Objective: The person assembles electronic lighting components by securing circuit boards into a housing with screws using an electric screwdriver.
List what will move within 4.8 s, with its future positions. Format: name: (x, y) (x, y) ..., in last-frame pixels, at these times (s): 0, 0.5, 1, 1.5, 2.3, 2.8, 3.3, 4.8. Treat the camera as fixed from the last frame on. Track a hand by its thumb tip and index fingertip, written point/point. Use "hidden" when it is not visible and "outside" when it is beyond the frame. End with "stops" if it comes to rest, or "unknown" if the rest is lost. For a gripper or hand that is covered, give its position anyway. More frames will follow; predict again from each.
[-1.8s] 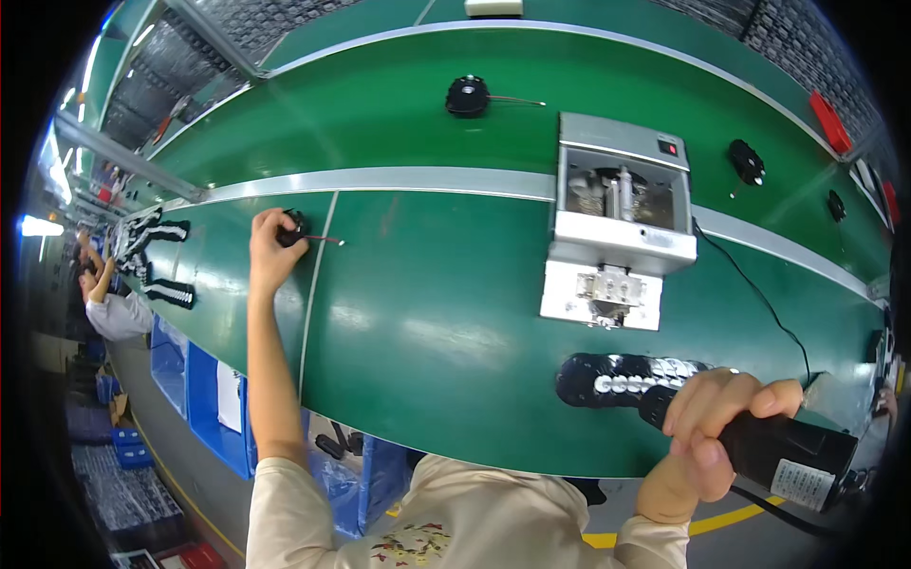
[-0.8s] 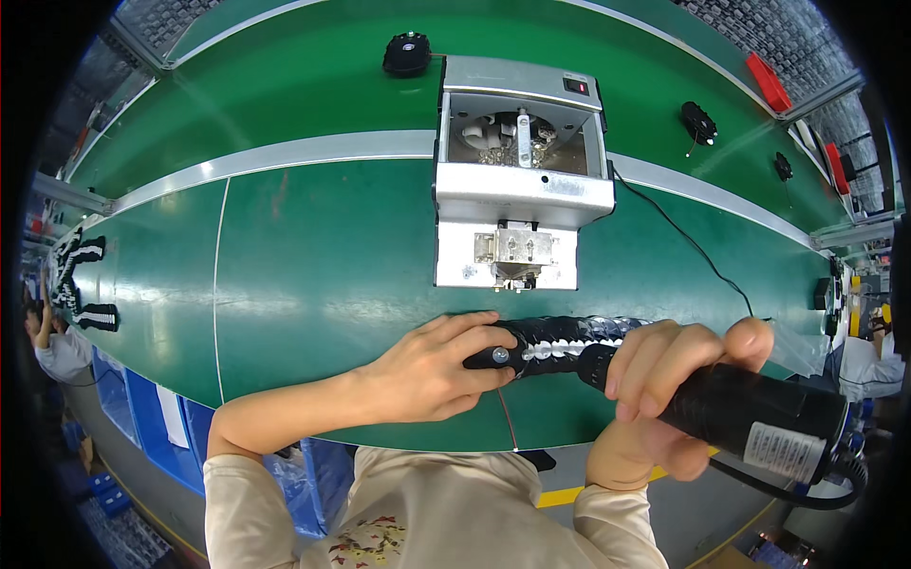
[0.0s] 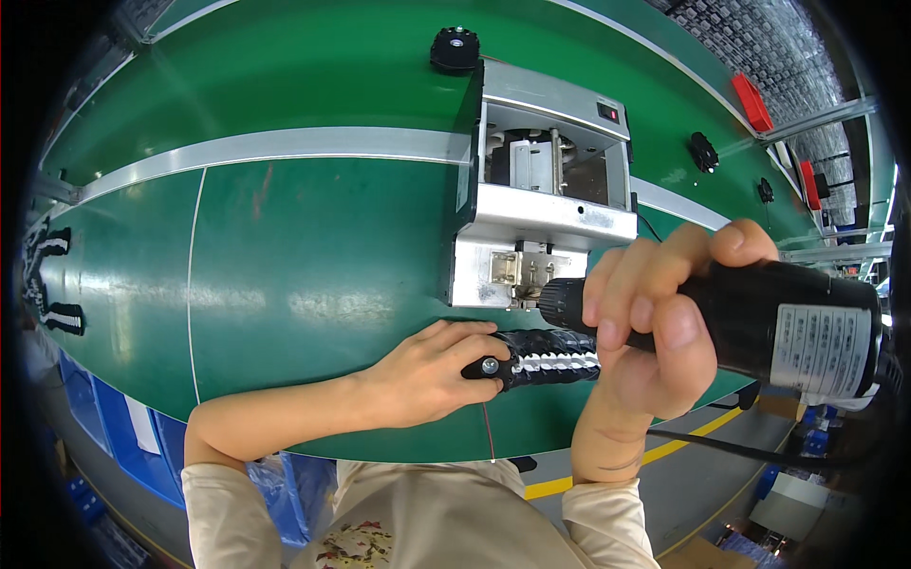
black electric screwdriver: (715, 319) (681, 390) (647, 413) (701, 354) (686, 330) (690, 309) (764, 217) (637, 417)
right hand: (675, 311)/(728, 204) (638, 408)/(691, 340) (553, 406)/(613, 372) (700, 352)/(766, 269) (640, 324)/(700, 230) (650, 299)/(708, 202) (789, 177)/(801, 150) (584, 420)/(643, 376)

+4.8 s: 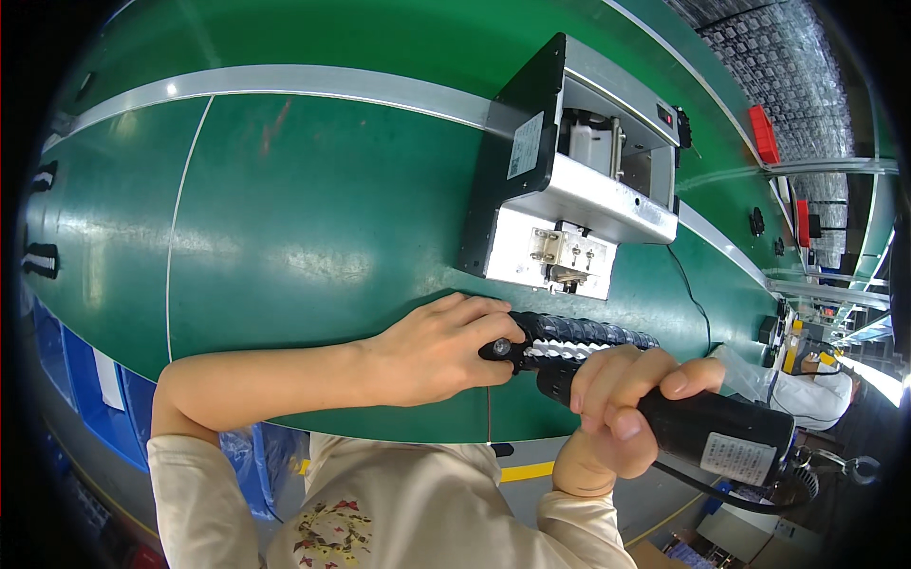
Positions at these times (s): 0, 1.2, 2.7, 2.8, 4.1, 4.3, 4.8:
black electric screwdriver: (669, 415) (754, 404) hidden hidden hidden hidden hidden
black oval housing with red wire: (498, 346) (433, 446) (169, 21) stops
left hand: (477, 376)/(500, 371) (406, 406)/(466, 387) (78, 286)/(69, 276) (76, 282)/(66, 272) (64, 288)/(55, 276) stops
right hand: (618, 415)/(678, 376) (751, 407)/(800, 328) (187, 345)/(157, 291) (168, 333)/(140, 276) (83, 257)/(76, 213) (90, 257)/(83, 210) (124, 256)/(115, 202)

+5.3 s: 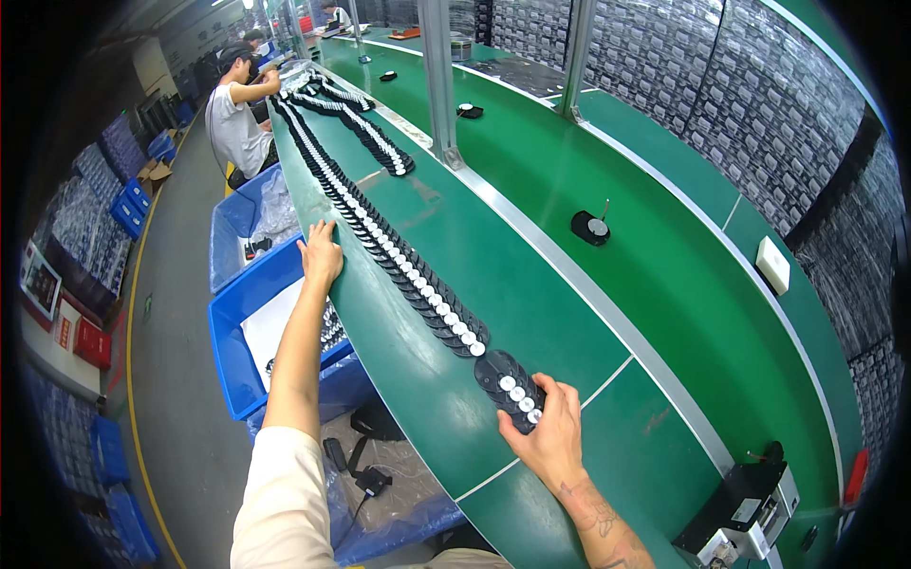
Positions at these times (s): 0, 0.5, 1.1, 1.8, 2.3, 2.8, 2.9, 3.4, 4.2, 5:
small stack of black and white plates: (512, 391) (531, 443) (583, 483) (567, 475) (553, 468) (550, 463) (551, 464) (552, 479) (625, 561) outside
small stack of black and white plates: hidden hidden hidden (442, 328) (495, 390) (495, 405) (497, 410) (497, 408) (567, 516) (592, 537)
left hand: (328, 245)/(329, 222) (347, 260)/(359, 218) (343, 257)/(335, 228) (346, 253)/(338, 230) (473, 409)/(532, 375) (506, 453)/(566, 425) (512, 463)/(577, 430) (543, 497)/(600, 478) outside/(658, 557) (581, 556)/(639, 525)
right hand: (504, 416)/(539, 377) (539, 478)/(581, 439) (418, 331)/(460, 272) (454, 363)/(479, 318) (559, 479)/(620, 402) (565, 567)/(640, 510) outside/(637, 526) unknown

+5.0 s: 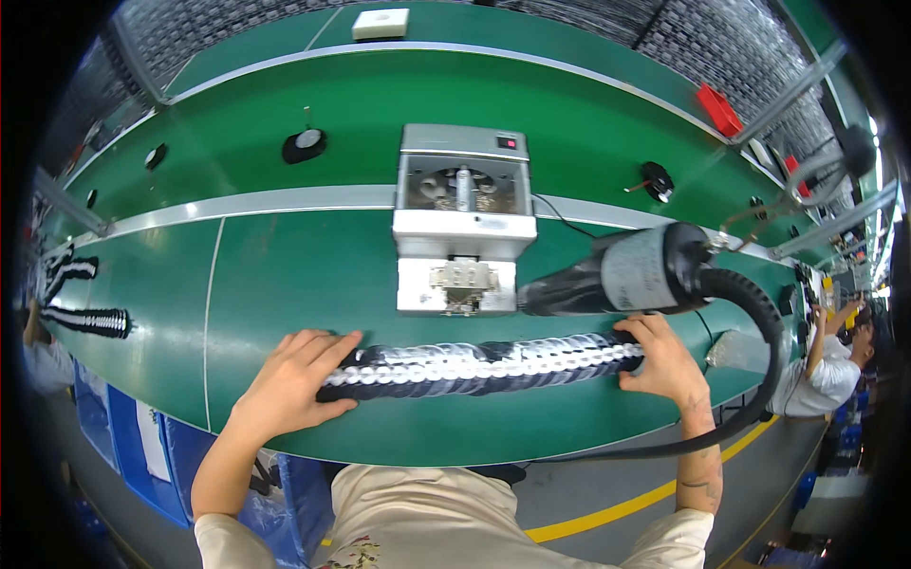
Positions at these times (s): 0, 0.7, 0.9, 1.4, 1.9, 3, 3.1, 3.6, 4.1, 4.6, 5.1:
black electric screwdriver: (619, 275) (619, 275) (619, 275) (619, 275) (619, 275) (619, 275) (619, 275) (619, 276) (513, 235) (504, 242) (456, 330)
black oval housing with red wire: (303, 145) (303, 145) (338, 137) (238, 244) (256, 315) (384, 359) (388, 358) (396, 356) stops
short row of black and white plates: (562, 358) (549, 344) (549, 344) (549, 344) (583, 358) (502, 332) stops
small stack of black and white plates: (448, 368) (465, 362) (465, 362) (465, 362) (465, 362) (465, 362) (465, 362) hidden hidden hidden hidden
small stack of black and white plates: (363, 374) (399, 361) (399, 361) (399, 361) (399, 361) (399, 361) (399, 361) hidden hidden hidden hidden
left hand: (345, 403)/(353, 332) (303, 238)/(301, 199) (353, 157)/(337, 139) (226, 220)/(232, 229) (254, 359)/(256, 324) (399, 399)/(418, 387) (400, 401)/(421, 387) (409, 397)/(427, 390) stops
right hand: (629, 374)/(625, 329) (672, 480)/(693, 410) (475, 504)/(505, 452) (673, 406)/(707, 362) (669, 371)/(673, 334) (582, 386)/(653, 311) (597, 396)/(675, 307) (621, 303)/(645, 194) (523, 244)/(574, 125) (509, 241)/(541, 175) (444, 344)/(508, 283)

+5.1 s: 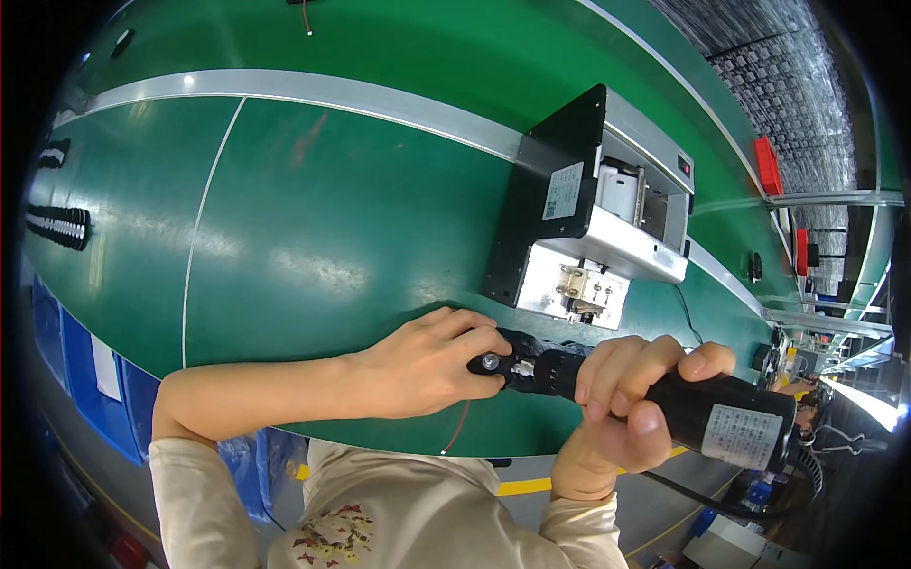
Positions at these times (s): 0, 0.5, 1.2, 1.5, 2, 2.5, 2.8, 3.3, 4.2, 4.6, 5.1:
black electric screwdriver: (666, 403) (649, 427) (747, 356) (710, 404) (643, 439) (620, 474) (682, 469) (733, 440) (721, 460) (722, 447) (722, 433)
black oval housing with red wire: (487, 360) (487, 358) (488, 362) (488, 360) (488, 360) (493, 360) (488, 355) (401, 14) outside stops
black oval housing with red wire: outside outside outside outside outside outside outside outside (380, 308) (529, 389) (546, 373)
left hand: (468, 388)/(493, 381) (469, 388)/(494, 380) (466, 392)/(495, 383) (475, 388)/(494, 383) (466, 389)/(493, 383) (465, 404)/(495, 385) (458, 389)/(494, 377) (357, 51)/(405, 9) (318, 296)/(395, 226) (461, 388)/(472, 381) (474, 390)/(503, 384)
right hand: (651, 414)/(699, 355) (564, 423)/(631, 383) (743, 351)/(787, 290) (699, 415)/(748, 363) (618, 449)/(674, 407) (543, 473)/(608, 451) (644, 516)/(734, 437) (684, 459)/(763, 405) (679, 463)/(753, 408) (673, 466)/(739, 405) (678, 455)/(741, 397)

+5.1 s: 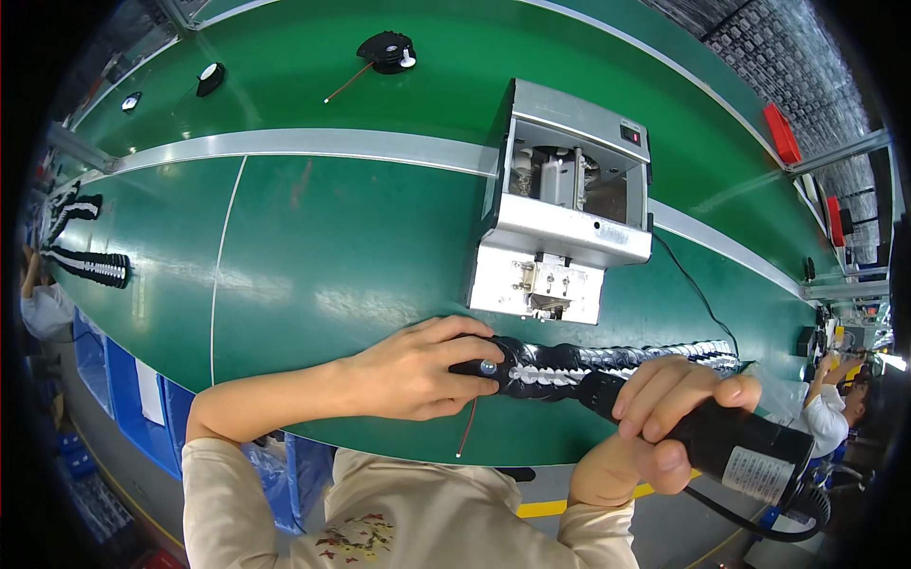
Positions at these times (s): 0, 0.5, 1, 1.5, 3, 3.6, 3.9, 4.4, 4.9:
black electric screwdriver: (697, 430) (713, 364) (685, 342) (623, 405) (623, 439) (591, 471) (604, 461) (717, 425) (711, 417)
black oval housing with red wire: (478, 364) (484, 368) (481, 369) (480, 369) (477, 366) (479, 370) (483, 370) (425, 368) (245, 69)
left hand: (464, 397)/(490, 389) (472, 401)/(481, 391) (477, 398)/(487, 392) (471, 401)/(489, 396) (470, 399)/(490, 392) (471, 407)/(492, 396) (471, 406)/(492, 395) (414, 386)/(447, 365) (365, 87)/(355, 62)
right hand: (650, 458)/(729, 384) (709, 363)/(792, 262) (659, 341)/(721, 267) (573, 401)/(639, 356) (586, 447)/(657, 407) (524, 460)/(577, 444) (539, 455)/(597, 431) (707, 440)/(781, 366) (672, 417)/(739, 347)

